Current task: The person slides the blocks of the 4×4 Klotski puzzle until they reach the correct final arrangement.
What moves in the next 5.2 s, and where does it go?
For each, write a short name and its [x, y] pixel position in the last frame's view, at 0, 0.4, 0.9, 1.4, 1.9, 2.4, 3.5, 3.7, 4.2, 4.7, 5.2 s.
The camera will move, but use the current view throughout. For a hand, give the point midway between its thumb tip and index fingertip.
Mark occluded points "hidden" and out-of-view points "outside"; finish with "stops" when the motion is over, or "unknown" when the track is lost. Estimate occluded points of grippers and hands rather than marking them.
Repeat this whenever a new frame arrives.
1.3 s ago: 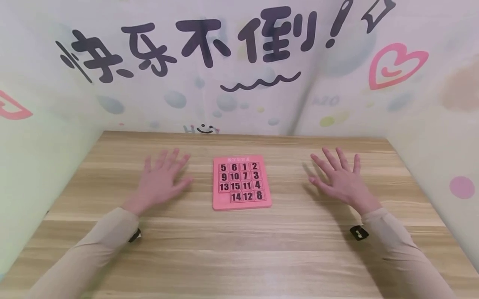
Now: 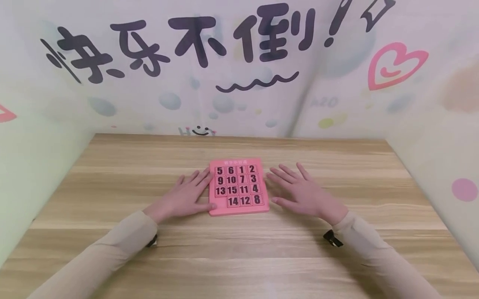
pink tile numbered 14: [233, 202] [233, 202] [233, 202] [233, 202] [231, 201] [228, 201] [228, 201] [228, 201] [224, 201] stops
right hand: [269, 187] [260, 193] [248, 207] [240, 213] [239, 214] stops

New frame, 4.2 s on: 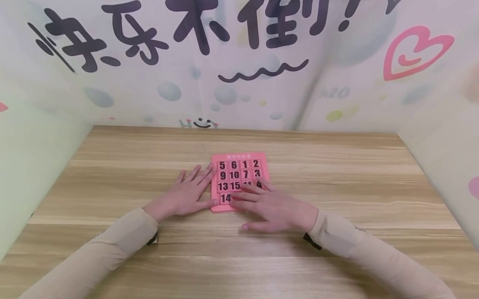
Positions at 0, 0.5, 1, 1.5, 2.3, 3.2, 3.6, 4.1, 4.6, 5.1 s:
pink tile numbered 15: [235, 186] [235, 186] [235, 186] [235, 187] [235, 189] hidden hidden [237, 198] stops

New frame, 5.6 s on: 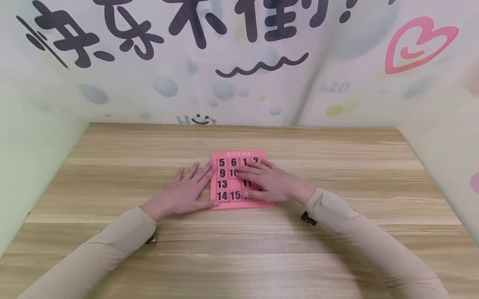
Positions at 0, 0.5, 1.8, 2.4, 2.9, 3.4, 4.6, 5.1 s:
pink tile numbered 10: [234, 174] [234, 176] [235, 184] stops
pink tile numbered 6: [234, 163] [234, 163] [234, 163] [234, 163] [234, 163] [234, 163] [234, 172] [235, 173]
right hand: [239, 183] [239, 188] [241, 195] [242, 182] [241, 174] [238, 171] [239, 183] [239, 184]

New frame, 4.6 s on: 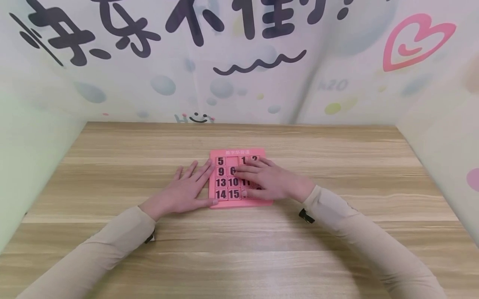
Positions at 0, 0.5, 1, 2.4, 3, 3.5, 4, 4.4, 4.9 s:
pink tile numbered 1: [243, 160] [243, 160] [243, 160] hidden [242, 160] [237, 160] [233, 161] stops

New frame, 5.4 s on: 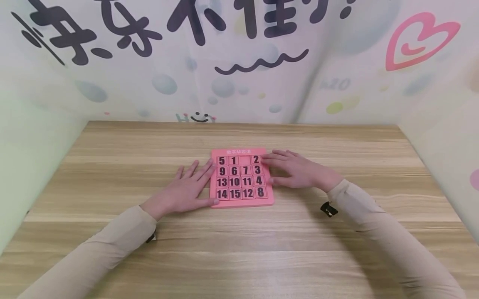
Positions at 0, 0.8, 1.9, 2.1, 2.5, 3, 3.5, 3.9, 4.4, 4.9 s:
pink tile numbered 2: [256, 159] [252, 160] [245, 161] stops
right hand: [264, 170] [260, 171] [253, 172] [255, 172] [259, 176] [265, 184] [265, 183] [265, 180] [264, 176] [264, 173]

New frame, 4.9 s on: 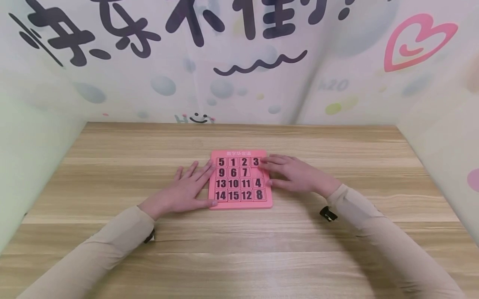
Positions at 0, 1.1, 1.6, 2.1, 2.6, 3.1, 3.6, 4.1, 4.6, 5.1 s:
pink tile numbered 4: [257, 183] [257, 183] [257, 183] [258, 183] [257, 181] [257, 176] [257, 174] stops
right hand: [263, 174] [262, 183] [266, 190] [268, 194] [267, 193] [266, 188] unknown

